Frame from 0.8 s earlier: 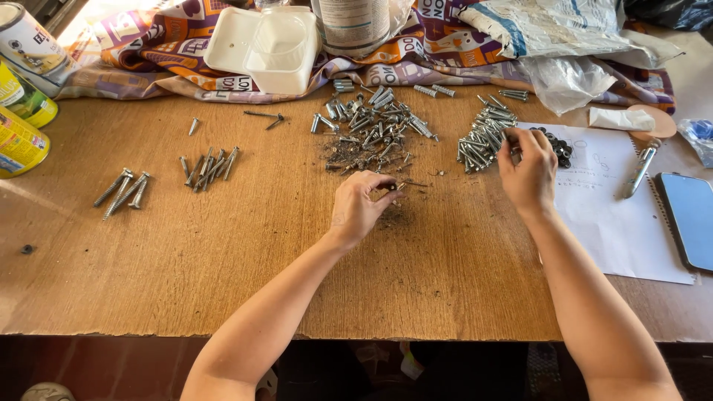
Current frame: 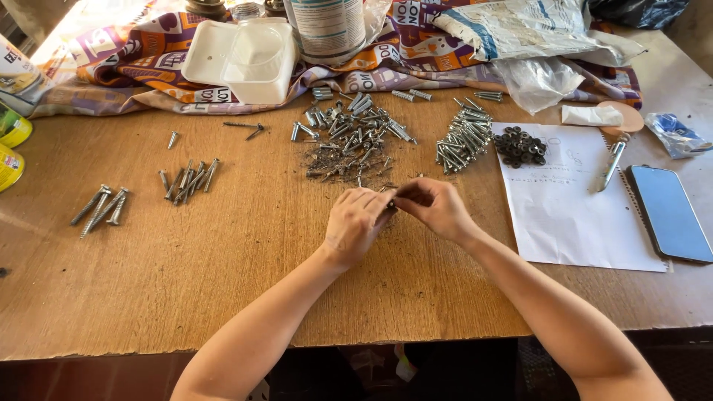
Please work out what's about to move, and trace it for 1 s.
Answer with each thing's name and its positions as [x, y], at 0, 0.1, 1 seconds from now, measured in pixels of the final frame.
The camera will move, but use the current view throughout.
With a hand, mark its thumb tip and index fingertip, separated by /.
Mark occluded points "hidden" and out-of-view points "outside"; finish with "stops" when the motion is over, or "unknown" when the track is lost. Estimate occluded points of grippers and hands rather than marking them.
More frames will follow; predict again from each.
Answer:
small black washer: [392, 205] [394, 206] [529, 143]
left hand: [393, 210]/[393, 194] [395, 213]/[395, 196] [381, 188]/[374, 163]
right hand: [397, 206]/[396, 197] [397, 207]/[395, 198] [518, 129]/[524, 131]

